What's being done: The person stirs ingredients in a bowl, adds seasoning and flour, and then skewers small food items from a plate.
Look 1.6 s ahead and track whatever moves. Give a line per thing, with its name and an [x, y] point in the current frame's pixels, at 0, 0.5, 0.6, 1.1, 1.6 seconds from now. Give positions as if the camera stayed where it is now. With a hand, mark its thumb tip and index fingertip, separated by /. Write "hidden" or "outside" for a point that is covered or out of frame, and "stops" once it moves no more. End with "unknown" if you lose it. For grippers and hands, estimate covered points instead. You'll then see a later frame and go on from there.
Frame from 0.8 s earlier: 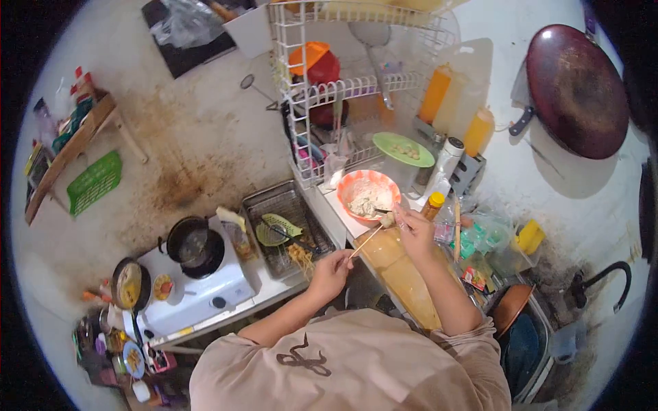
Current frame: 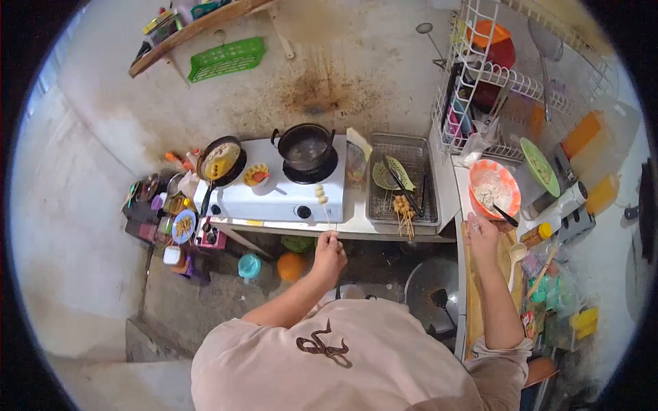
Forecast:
bamboo skewer with dough balls: [324, 204] [427, 193] [457, 194] [543, 149] [564, 171]
left hand: [336, 236]/[337, 233] [397, 214]/[402, 217] [422, 215]/[427, 218] [524, 156]/[524, 155] [552, 168]/[555, 150]
right hand: [466, 216]/[464, 228] [450, 250]/[448, 248] [467, 273]/[466, 270] [523, 354]/[519, 356] [539, 290]/[541, 286]

